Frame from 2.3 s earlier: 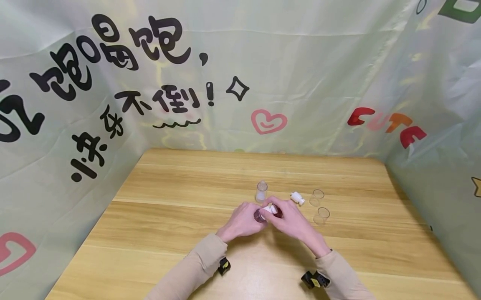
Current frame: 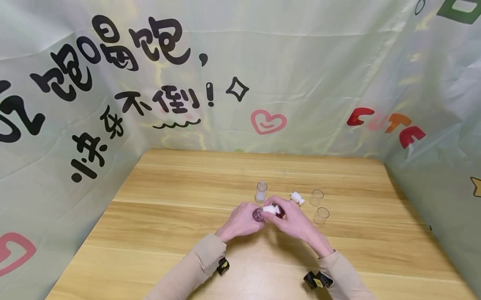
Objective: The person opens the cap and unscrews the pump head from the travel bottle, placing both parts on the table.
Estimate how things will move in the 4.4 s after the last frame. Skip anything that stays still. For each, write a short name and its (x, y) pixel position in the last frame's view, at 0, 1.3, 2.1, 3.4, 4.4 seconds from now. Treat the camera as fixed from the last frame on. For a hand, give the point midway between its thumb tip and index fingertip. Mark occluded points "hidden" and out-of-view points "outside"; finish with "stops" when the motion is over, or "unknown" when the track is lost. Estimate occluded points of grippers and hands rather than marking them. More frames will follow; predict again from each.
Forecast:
clear travel bottle: (258, 215) (255, 209) (256, 210) (255, 208) (257, 204)
white pump head: (271, 210) (296, 212) stops
left hand: (266, 225) (263, 219) (264, 219) (265, 215) (267, 210)
right hand: (267, 214) (297, 215) (298, 215) (295, 213) (293, 207)

